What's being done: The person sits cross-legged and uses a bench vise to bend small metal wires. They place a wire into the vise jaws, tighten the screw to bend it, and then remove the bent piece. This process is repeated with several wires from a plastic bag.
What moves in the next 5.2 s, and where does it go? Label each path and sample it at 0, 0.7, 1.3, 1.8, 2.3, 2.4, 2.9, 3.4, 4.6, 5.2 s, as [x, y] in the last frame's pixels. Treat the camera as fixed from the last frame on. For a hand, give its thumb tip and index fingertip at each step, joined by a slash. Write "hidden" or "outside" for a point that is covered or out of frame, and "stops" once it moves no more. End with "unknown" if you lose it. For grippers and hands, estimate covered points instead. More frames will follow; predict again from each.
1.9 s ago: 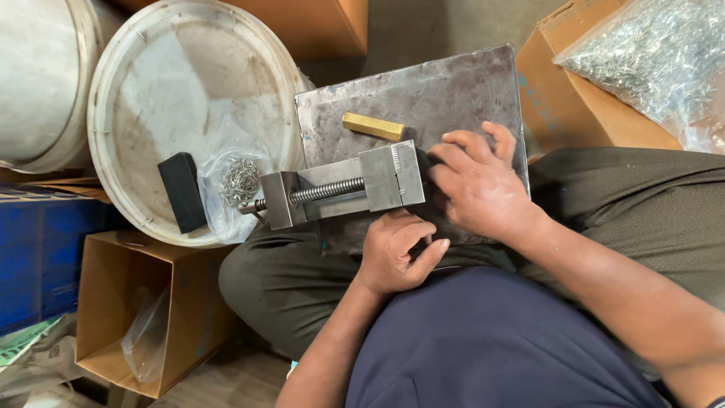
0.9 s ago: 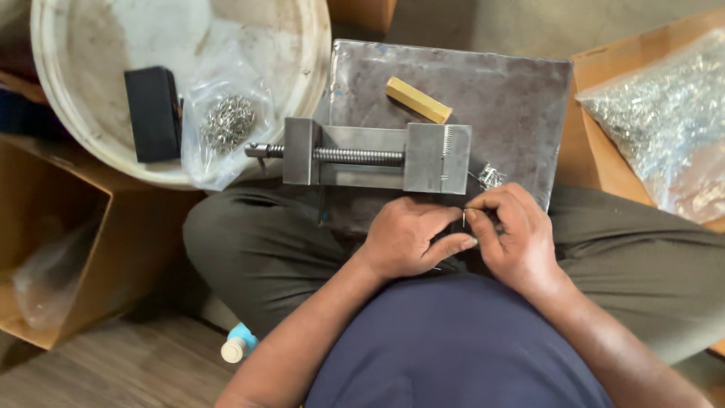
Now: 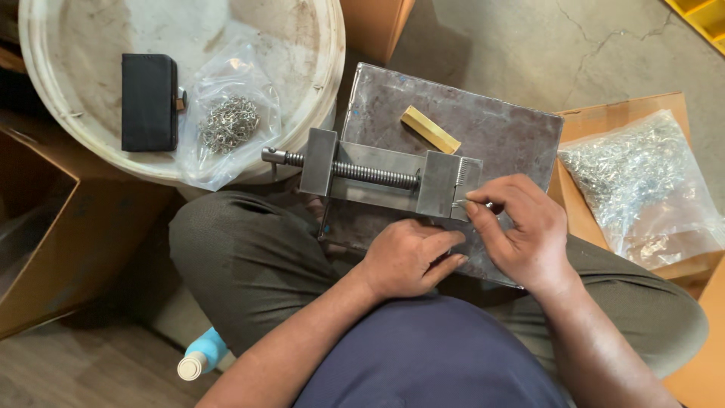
small bent metal wire: hidden hidden hidden [483, 205] [465, 244] [466, 244] [473, 256] [470, 253] stops
right hand: [472, 203]/[476, 196] [502, 192]/[504, 180] [483, 207]/[477, 199] [489, 207]/[492, 200] [476, 249]/[478, 242] [473, 249]/[477, 243] [483, 238]/[481, 223] [477, 240]/[475, 234] [475, 242]/[482, 241] [475, 257]/[484, 241]

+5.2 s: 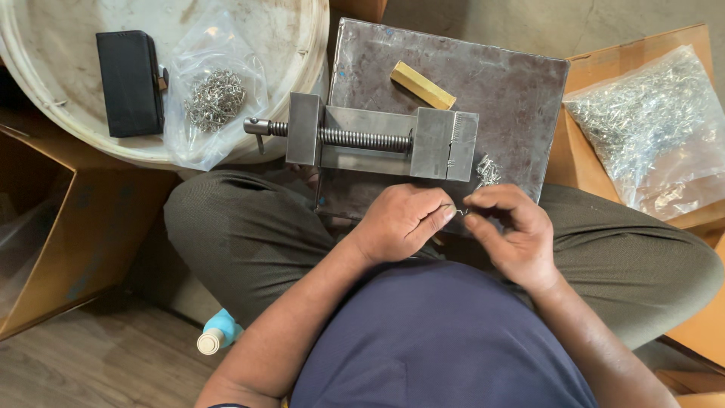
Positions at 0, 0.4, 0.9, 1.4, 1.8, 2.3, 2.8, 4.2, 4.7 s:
small bent metal wire: [464, 210] [477, 207] [454, 160] [449, 158] hidden hidden hidden hidden hidden
small hooked metal wire: [459, 211] [456, 212] [459, 210] [460, 209] [458, 204] [460, 204] [458, 155] hidden hidden
left hand: [452, 211]/[447, 212] [450, 214]/[448, 216] [452, 214]/[450, 210] [453, 213]/[451, 209] [450, 209]/[449, 203] [454, 213]/[452, 206] [457, 222]/[454, 201] [470, 226]/[464, 208] [476, 225]/[467, 207]
right hand: [470, 220]/[478, 202] [487, 208]/[491, 199] [466, 161]/[469, 154] [462, 168]/[458, 154] [481, 204]/[475, 195] [475, 210]/[474, 204] [470, 159]/[473, 152] [488, 190]/[493, 170] [497, 183]/[498, 172]

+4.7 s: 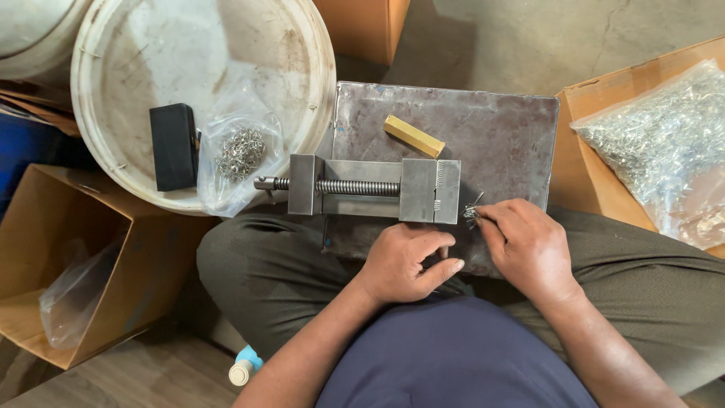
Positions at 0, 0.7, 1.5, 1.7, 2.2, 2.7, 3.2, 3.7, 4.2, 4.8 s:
small bent metal wire: hidden hidden [486, 249] [484, 250] [470, 250] [448, 204] hidden hidden hidden hidden
left hand: [459, 265]/[451, 247] [477, 265]/[463, 250] [469, 265]/[456, 264] [464, 258]/[455, 258] [461, 244]/[469, 263] [461, 254]/[476, 246] [459, 256]/[473, 250] [460, 258]/[471, 252] [462, 258]/[474, 251] [465, 257]/[473, 264]
right hand: [483, 222]/[482, 212] [489, 215]/[490, 210] [506, 249]/[505, 255] [506, 248]/[504, 253] [479, 253]/[480, 247] [457, 207]/[461, 203] [481, 188]/[478, 178] [498, 189]/[495, 176] [501, 189]/[504, 184] [493, 255]/[492, 257]

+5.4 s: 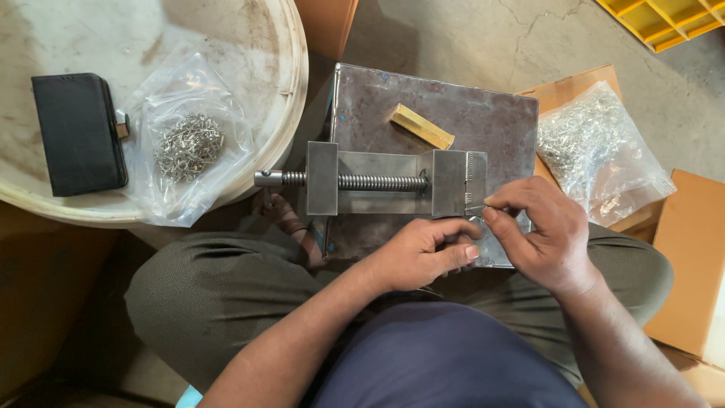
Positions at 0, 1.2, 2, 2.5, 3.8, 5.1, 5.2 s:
small bent metal wire: hidden [485, 217] [483, 248] [484, 213] hidden hidden hidden
left hand: [475, 252]/[484, 242] [465, 254]/[468, 256] [480, 251]/[478, 260] [479, 258]/[478, 254] [473, 260]/[469, 260] [480, 266]/[474, 258] [482, 268]/[473, 259]
right hand: [491, 208]/[496, 202] [494, 223]/[496, 214] [494, 248]/[490, 246] [499, 215]/[508, 208] [499, 218]/[499, 206] [494, 218]/[499, 212] [492, 215]/[495, 209]

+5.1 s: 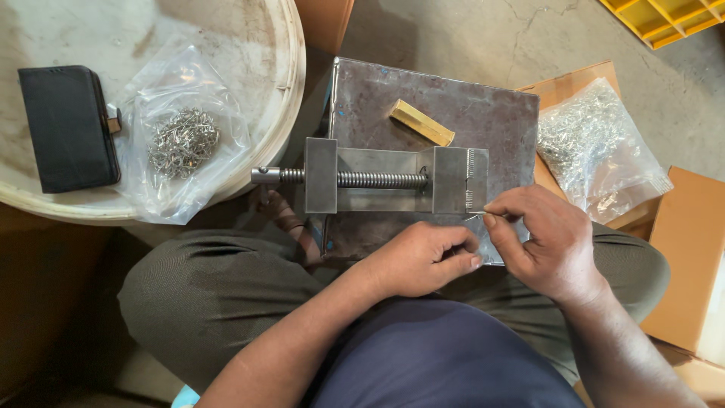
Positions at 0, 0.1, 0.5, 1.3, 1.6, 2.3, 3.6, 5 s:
small bent metal wire: [476, 212] [474, 209] [470, 207] [471, 201] [470, 199] [467, 199] hidden hidden
small bent metal wire: hidden hidden hidden hidden hidden hidden [477, 213] [477, 233]
left hand: [478, 263]/[472, 255] [479, 265]/[471, 255] [478, 265]/[471, 255] [478, 267]/[470, 255] [478, 267]/[471, 255] [477, 264]/[469, 253] [468, 255]/[457, 259] [479, 239]/[474, 239]
right hand: [491, 214]/[496, 208] [490, 211]/[492, 205] [483, 214]/[487, 204] [481, 206]/[486, 197] [482, 205]/[486, 195] [479, 210]/[480, 197] [480, 217]/[484, 213] [483, 234]/[486, 225]

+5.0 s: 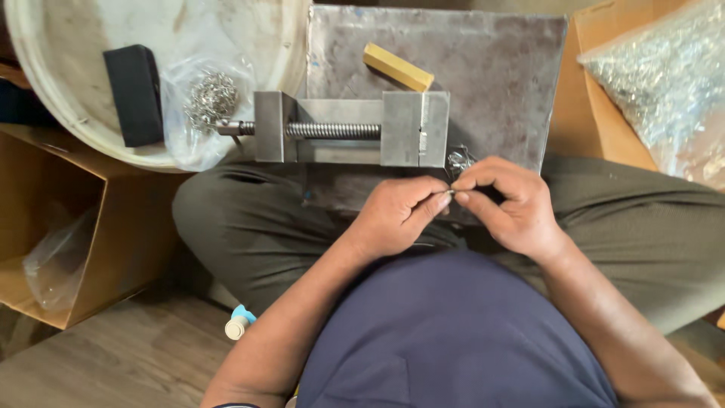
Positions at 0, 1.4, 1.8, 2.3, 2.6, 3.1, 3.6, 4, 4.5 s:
small bent metal wire: [451, 193] [415, 162] hidden hidden hidden hidden hidden hidden hidden
small bent metal wire: hidden hidden hidden [460, 171] [459, 172] [451, 194] [441, 201] [445, 209] [443, 180]
left hand: [446, 199]/[447, 199] [434, 220]/[437, 206] [429, 215]/[433, 202] [436, 215]/[432, 207] [436, 217]/[434, 208] [433, 211]/[439, 184] [431, 207]/[430, 214] stops
right hand: [461, 194]/[462, 185] [425, 162]/[425, 156] [477, 151]/[477, 139] [467, 176]/[469, 164] [466, 176]/[468, 167] [470, 190]/[465, 193] [462, 200]/[455, 191] [455, 215]/[453, 206] [458, 184]/[460, 175]

